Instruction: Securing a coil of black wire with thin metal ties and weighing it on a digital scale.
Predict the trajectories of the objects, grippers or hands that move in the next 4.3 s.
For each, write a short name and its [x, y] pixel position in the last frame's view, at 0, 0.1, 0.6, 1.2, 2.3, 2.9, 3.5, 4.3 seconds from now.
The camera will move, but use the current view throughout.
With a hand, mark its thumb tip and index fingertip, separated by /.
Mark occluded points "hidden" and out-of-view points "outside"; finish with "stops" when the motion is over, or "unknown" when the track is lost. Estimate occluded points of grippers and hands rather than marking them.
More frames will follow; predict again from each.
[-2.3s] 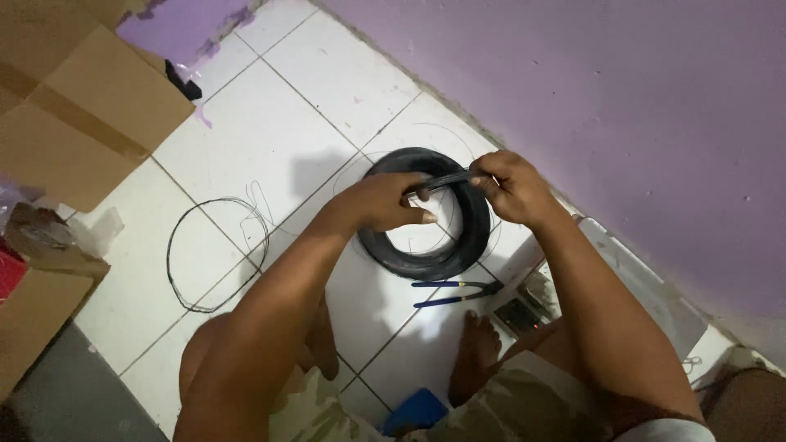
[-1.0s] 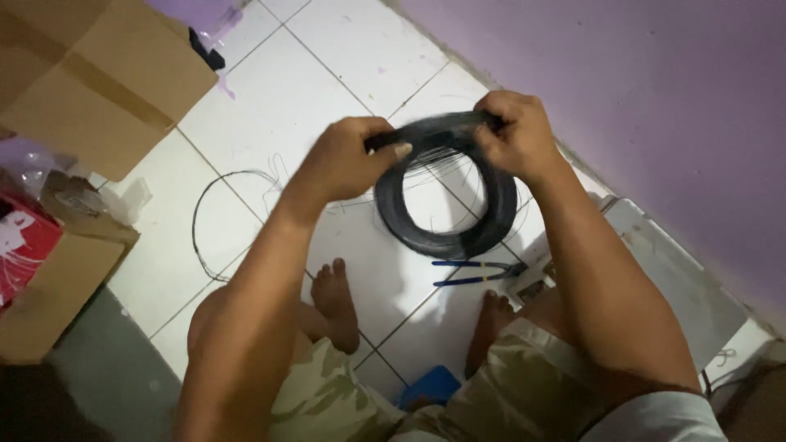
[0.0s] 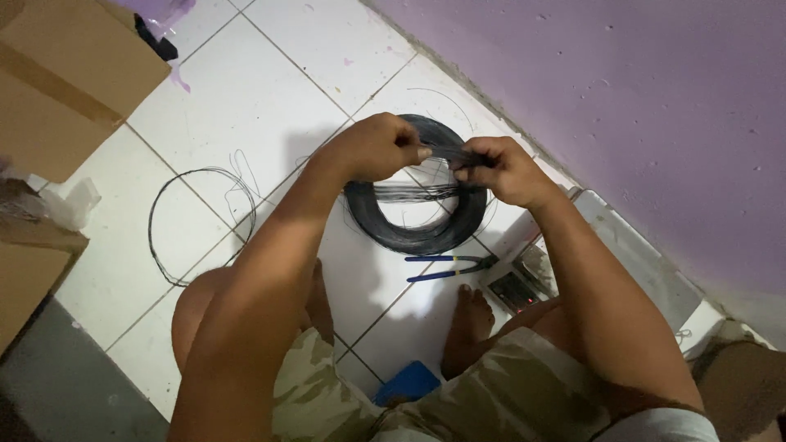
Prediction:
thin coil of black wire: [436, 169] [439, 169] [437, 173] [441, 166] [414, 210] [447, 180] [445, 164] [456, 156]
left hand: [420, 153]/[418, 164] [422, 155]/[419, 165] [420, 174]/[419, 169] [428, 157]/[427, 162] [402, 265]/[398, 273] [431, 175]/[425, 189] [433, 151]/[414, 155] [442, 168]/[431, 176]
right hand: [454, 175]/[451, 166] [459, 175]/[455, 170] [463, 176]/[459, 170] [463, 172]/[462, 167] [437, 273]/[433, 262] [471, 170]/[482, 174] [476, 149]/[491, 147] [457, 160]/[479, 132]

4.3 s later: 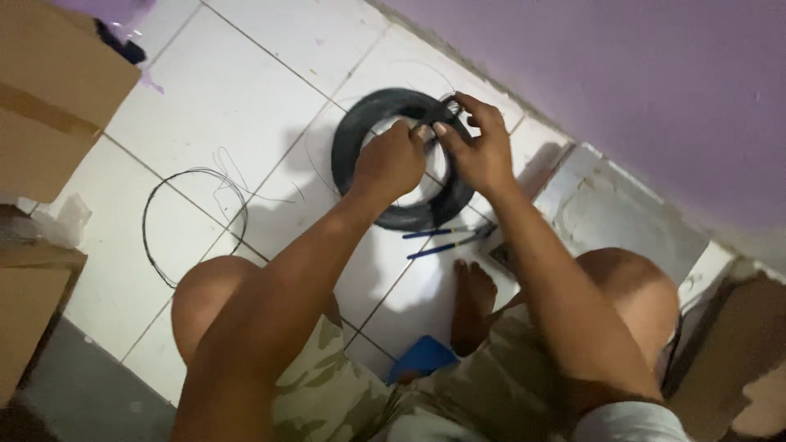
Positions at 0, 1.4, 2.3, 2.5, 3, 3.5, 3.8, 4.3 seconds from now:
thin coil of black wire: [435, 120] [449, 174] [404, 156] [403, 154] [397, 160] [390, 160] [397, 162] [366, 171]
blue-handled wire cutters: [452, 239] [467, 219] [423, 221] [422, 221] [416, 222] [408, 221] [414, 223] [430, 230]
left hand: [421, 135]/[412, 146] [490, 184]/[481, 182] [417, 165]/[418, 171] [416, 168]/[416, 173] [406, 164]/[409, 170] [397, 164]/[398, 168] [406, 166]/[406, 171] [375, 144]/[375, 148]
right hand: [436, 125]/[456, 92] [456, 225]/[459, 230] [421, 231]/[424, 214] [424, 229]/[424, 214] [411, 227]/[413, 215] [404, 226]/[404, 216] [409, 227]/[411, 220] [427, 214]/[433, 213]

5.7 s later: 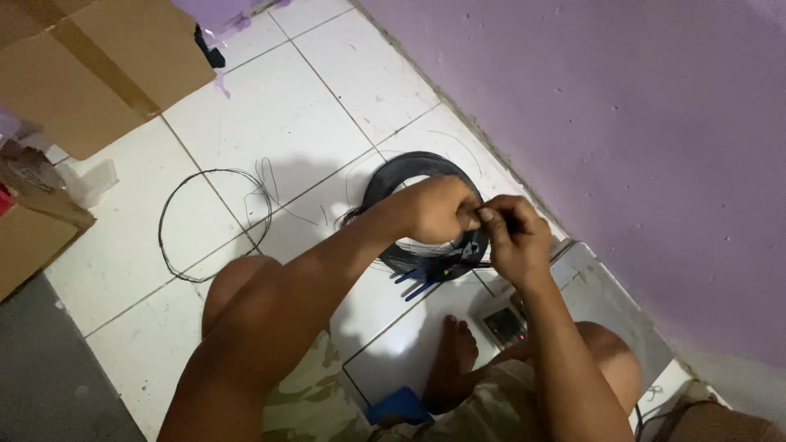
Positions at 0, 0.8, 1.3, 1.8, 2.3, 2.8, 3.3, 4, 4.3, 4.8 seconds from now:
thin coil of black wire: [430, 233] [452, 236] [475, 240] [495, 243] [466, 261] [496, 234] [498, 239] [495, 228] [461, 230] [472, 232]
left hand: [475, 228]/[465, 229] [482, 210]/[479, 202] [493, 216]/[495, 216] [506, 236]/[520, 219] [499, 228]/[497, 223] [494, 232]/[495, 236] [488, 233]/[490, 235] [505, 220]/[493, 219] [490, 216]/[471, 218] [468, 235]/[476, 226]
right hand: [488, 206]/[486, 204] [512, 210]/[507, 211] [502, 220]/[502, 213] [517, 212]/[516, 223] [512, 245]/[515, 215] [503, 233]/[501, 222] [504, 237]/[499, 232] [495, 221]/[498, 225] [478, 221]/[485, 221] [474, 233]/[478, 233]

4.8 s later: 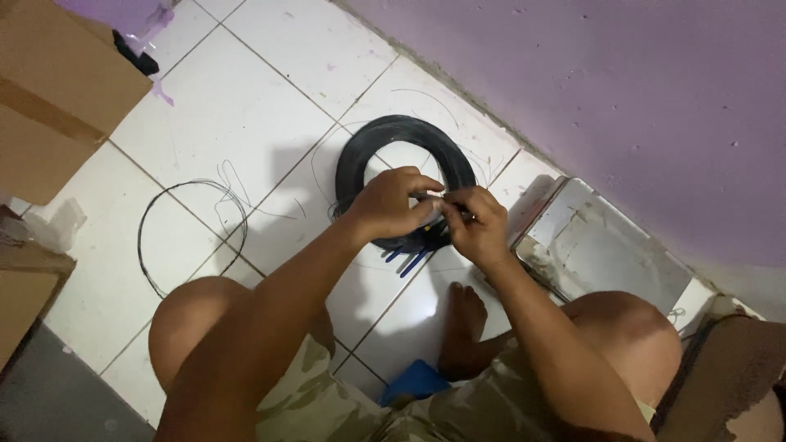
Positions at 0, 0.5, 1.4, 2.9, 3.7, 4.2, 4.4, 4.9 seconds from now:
thin coil of black wire: [437, 200] [439, 200] [435, 196] [449, 199] [428, 196] [423, 196] [448, 206] [435, 220]
left hand: [433, 204]/[442, 192] [439, 202]/[437, 197] [423, 204]/[436, 187] [434, 201]/[441, 198] [420, 204]/[417, 177] [405, 176]/[395, 173] [435, 210]/[435, 196] [430, 190]/[412, 200]
right hand: [440, 200]/[444, 200] [443, 202]/[439, 193] [445, 199]/[442, 189] [452, 200]/[457, 191] [465, 200]/[467, 183] [481, 195]/[485, 184] [463, 209]/[464, 190] [455, 211]/[499, 166]

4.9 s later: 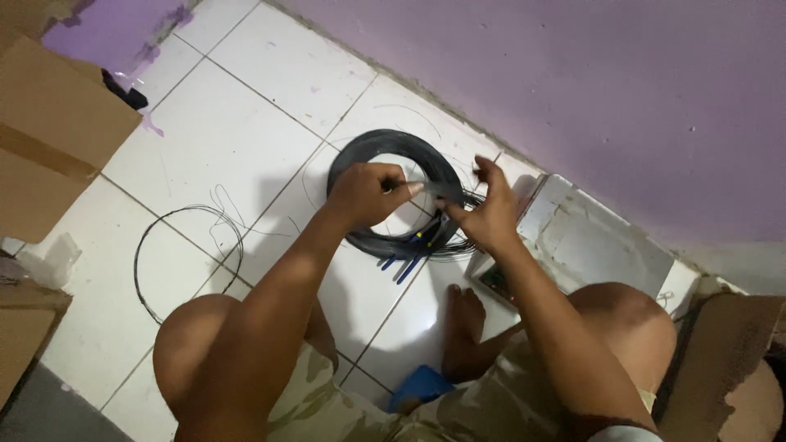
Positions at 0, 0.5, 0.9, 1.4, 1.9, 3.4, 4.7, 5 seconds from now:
left hand: [417, 186]/[401, 198] [420, 207]/[415, 197] [416, 206]/[412, 196] [409, 217]/[425, 204] [434, 217]/[432, 213] [405, 218]/[431, 203] [414, 201]/[416, 193] [414, 208]/[416, 200]
right hand: [442, 206]/[479, 160] [447, 211]/[448, 194] [443, 211]/[445, 205] [440, 214]/[438, 201] [437, 214]/[452, 217] [431, 214]/[432, 211] [423, 212]/[420, 202] [421, 213]/[421, 203]

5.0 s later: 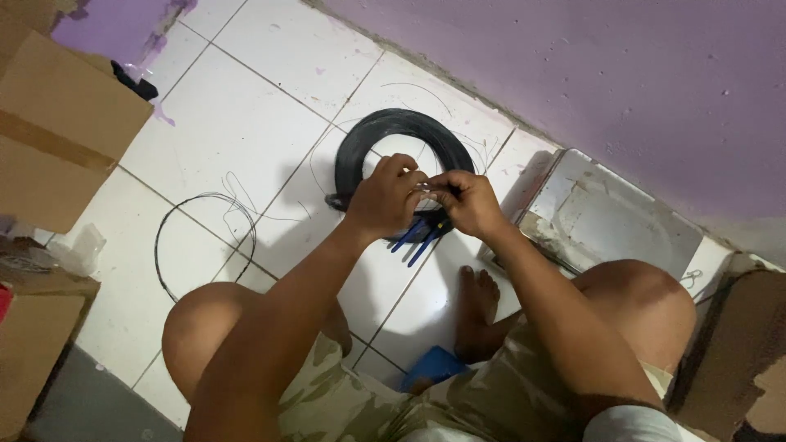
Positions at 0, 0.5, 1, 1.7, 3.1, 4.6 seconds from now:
thin coil of black wire: [418, 199] [419, 198] [418, 201] [414, 204] [284, 196] [246, 226]
left hand: [421, 190]/[423, 181] [409, 205]/[429, 184] [429, 188]/[424, 167] [420, 186]/[414, 187] [315, 252]/[320, 257] [280, 275]/[284, 281]
right hand: [430, 195]/[430, 184] [434, 195]/[434, 184] [430, 197]/[431, 188] [425, 194]/[426, 188] [335, 248]/[317, 248] [309, 266]/[303, 266]

